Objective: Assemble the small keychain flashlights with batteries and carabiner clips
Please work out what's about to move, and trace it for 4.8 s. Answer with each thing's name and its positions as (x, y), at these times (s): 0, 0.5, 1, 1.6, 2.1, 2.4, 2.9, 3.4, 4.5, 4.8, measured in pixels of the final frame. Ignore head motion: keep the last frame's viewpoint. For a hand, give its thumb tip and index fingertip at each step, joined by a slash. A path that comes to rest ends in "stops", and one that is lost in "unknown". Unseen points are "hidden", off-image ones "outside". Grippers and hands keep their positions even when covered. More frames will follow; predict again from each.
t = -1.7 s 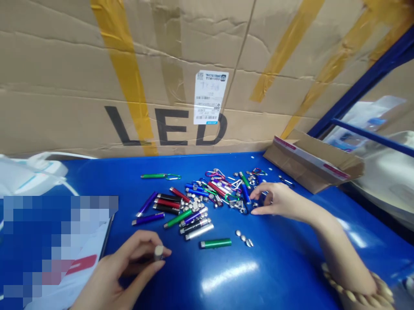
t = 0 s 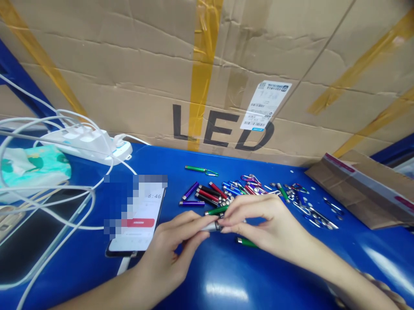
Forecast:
silver flashlight body: (210, 226) (212, 232) (207, 225) (206, 229) (201, 230) (190, 234) (197, 245) hidden (205, 241) (196, 245)
small silver end cap: (219, 226) (217, 229) (217, 224) (217, 227) (211, 225) (210, 226) (214, 236) hidden hidden (210, 240)
left hand: (205, 230)/(224, 220) (197, 240)/(222, 227) (204, 227)/(219, 235) (198, 233)/(215, 219) (203, 232)/(217, 223) (209, 230)/(224, 235) (210, 249)/(213, 225) (208, 254)/(220, 246) (192, 237)/(195, 246) (206, 247)/(197, 268)
right hand: (223, 227)/(220, 232) (214, 238)/(222, 235) (223, 225)/(216, 228) (209, 231)/(222, 237) (208, 228)/(206, 238) (214, 233)/(212, 226) (229, 233)/(217, 241) (207, 257)/(217, 253) (208, 230)/(217, 261) (210, 247)/(218, 245)

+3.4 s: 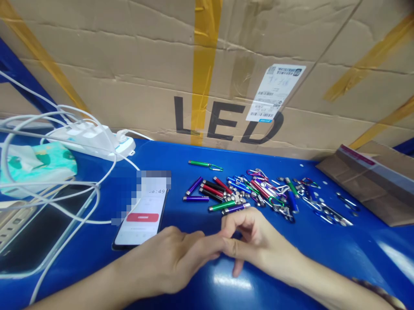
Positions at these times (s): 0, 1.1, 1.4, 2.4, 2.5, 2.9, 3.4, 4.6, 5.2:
silver flashlight body: hidden (209, 237) (200, 241) (194, 213) (195, 216) (194, 220) (181, 212) (171, 214) (172, 204)
small silver end cap: hidden hidden (214, 236) (198, 201) (199, 202) (199, 205) (180, 195) (172, 212) (173, 196)
silver carabiner clip: hidden hidden hidden hidden hidden (308, 199) (234, 219) (209, 211) (201, 206)
left hand: (212, 252)/(225, 243) (196, 233)/(199, 242) (210, 243)/(202, 264) (214, 220)/(199, 230) (215, 220)/(198, 232) (213, 223)/(198, 233) (212, 221)/(192, 220) (196, 211)/(182, 224) (198, 205)/(183, 210)
right hand: (211, 255)/(221, 250) (212, 226)/(221, 258) (215, 244)/(222, 242) (311, 197)/(302, 195) (312, 201)/(305, 197) (313, 202)/(303, 195) (239, 222)/(226, 211) (209, 214)/(197, 211) (203, 206)/(196, 211)

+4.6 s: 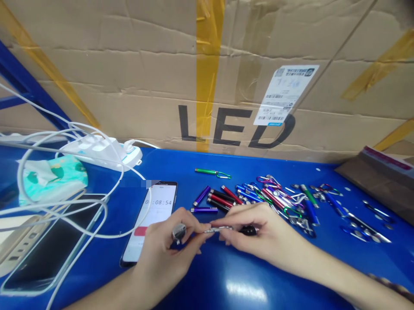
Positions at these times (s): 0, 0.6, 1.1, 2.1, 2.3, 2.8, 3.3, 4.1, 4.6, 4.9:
silver flashlight body: (179, 233) (179, 221) (164, 224) (157, 266) (159, 270) (159, 232) (160, 252) (153, 245) (152, 249) (162, 289)
small silver end cap: (179, 230) (180, 212) (161, 220) (154, 269) (157, 273) (155, 227) (157, 252) (150, 243) (147, 249) (160, 296)
silver carabiner clip: (219, 229) (209, 223) (222, 230) (216, 241) (215, 239) (221, 228) (227, 255) (216, 240) (219, 226) (220, 226)
left hand: (205, 228)/(190, 245) (206, 221)/(191, 229) (211, 235)/(183, 244) (196, 240)/(177, 279) (195, 238)/(179, 275) (211, 237)/(177, 251) (208, 238)/(173, 267) (199, 232)/(169, 264) (199, 233)/(168, 266) (202, 246)/(182, 286)
right hand: (219, 233)/(205, 229) (212, 224)/(204, 228) (212, 224)/(215, 240) (217, 243)/(221, 273) (216, 239)/(221, 269) (220, 220)/(211, 227) (212, 243)/(195, 216) (220, 241)/(227, 281) (216, 236)/(202, 222) (210, 234)/(193, 211)

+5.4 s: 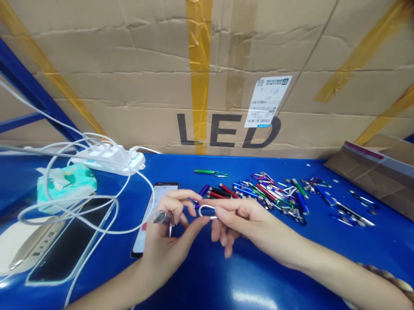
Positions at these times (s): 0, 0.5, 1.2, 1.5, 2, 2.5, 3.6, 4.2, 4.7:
silver flashlight body: (163, 219) (162, 217) (163, 228) (161, 207) (165, 226) (166, 208) (167, 206) (151, 210) (155, 237)
small silver end cap: (157, 218) (156, 213) (156, 229) (151, 200) (160, 225) (162, 201) (161, 192) (140, 200) (149, 239)
silver carabiner clip: (208, 212) (209, 225) (213, 220) (215, 207) (215, 204) (221, 229) (221, 222) (212, 208) (214, 223)
left hand: (199, 215)/(181, 229) (205, 222)/(181, 229) (197, 219)/(182, 234) (201, 212)/(181, 218) (207, 224)/(186, 232) (207, 215)/(178, 222) (210, 220)/(182, 219) (197, 209)/(170, 223) (197, 220)/(174, 242)
right hand: (212, 210)/(195, 214) (213, 225)/(212, 250) (216, 221)/(228, 246) (213, 216)/(204, 216) (208, 214)/(199, 219) (212, 218)/(215, 247) (214, 236)/(208, 215) (216, 218)/(209, 212) (214, 229)/(199, 223)

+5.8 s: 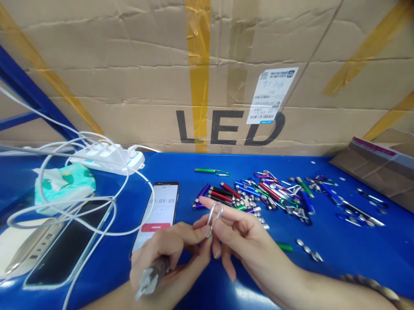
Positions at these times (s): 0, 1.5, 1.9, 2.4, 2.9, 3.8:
silver flashlight body: (153, 276) (193, 232) (208, 258) (210, 239) (251, 164) (259, 148)
small silver end cap: (147, 282) (196, 220) (215, 249) (213, 235) (262, 154) hidden
silver carabiner clip: (215, 216) (220, 204) (217, 239) (221, 216) (271, 144) (266, 138)
left hand: (209, 238)/(176, 271) (215, 243)/(195, 252) (233, 295)/(200, 285) (234, 265)/(196, 272) (284, 159)/(263, 175) (281, 145)/(267, 158)
right hand: (208, 217)/(191, 199) (236, 205)/(212, 201) (231, 233)/(210, 220) (241, 211)/(214, 208) (301, 141)/(286, 121) (285, 139)/(271, 123)

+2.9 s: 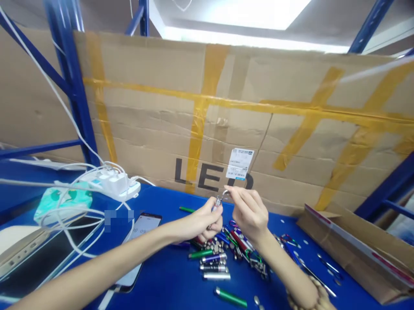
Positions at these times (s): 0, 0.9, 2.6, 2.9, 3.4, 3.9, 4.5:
silver flashlight body: (215, 207) (224, 197) hidden (192, 205) (188, 203) stops
silver carabiner clip: (226, 195) (228, 191) (205, 201) (202, 208) stops
green flashlight body: (231, 298) (231, 298) (231, 298) (231, 298) (231, 298) (227, 269) (224, 264)
left hand: (229, 206)/(219, 215) (230, 197)/(226, 205) unknown
right hand: (240, 197)/(226, 185) (237, 194)/(225, 183) (204, 205)/(204, 202) (209, 201)/(208, 198) (265, 226)/(262, 226) (296, 246)/(290, 242) (312, 241)/(310, 239)

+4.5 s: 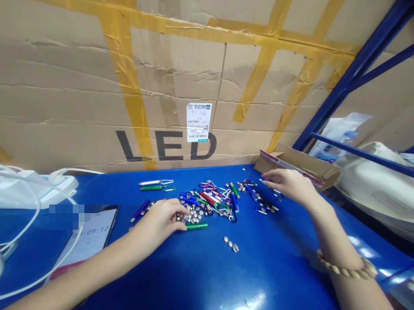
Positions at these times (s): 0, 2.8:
left hand: (186, 227)/(189, 219) (151, 258)/(160, 243)
right hand: (265, 180)/(263, 179) (230, 206)/(226, 200)

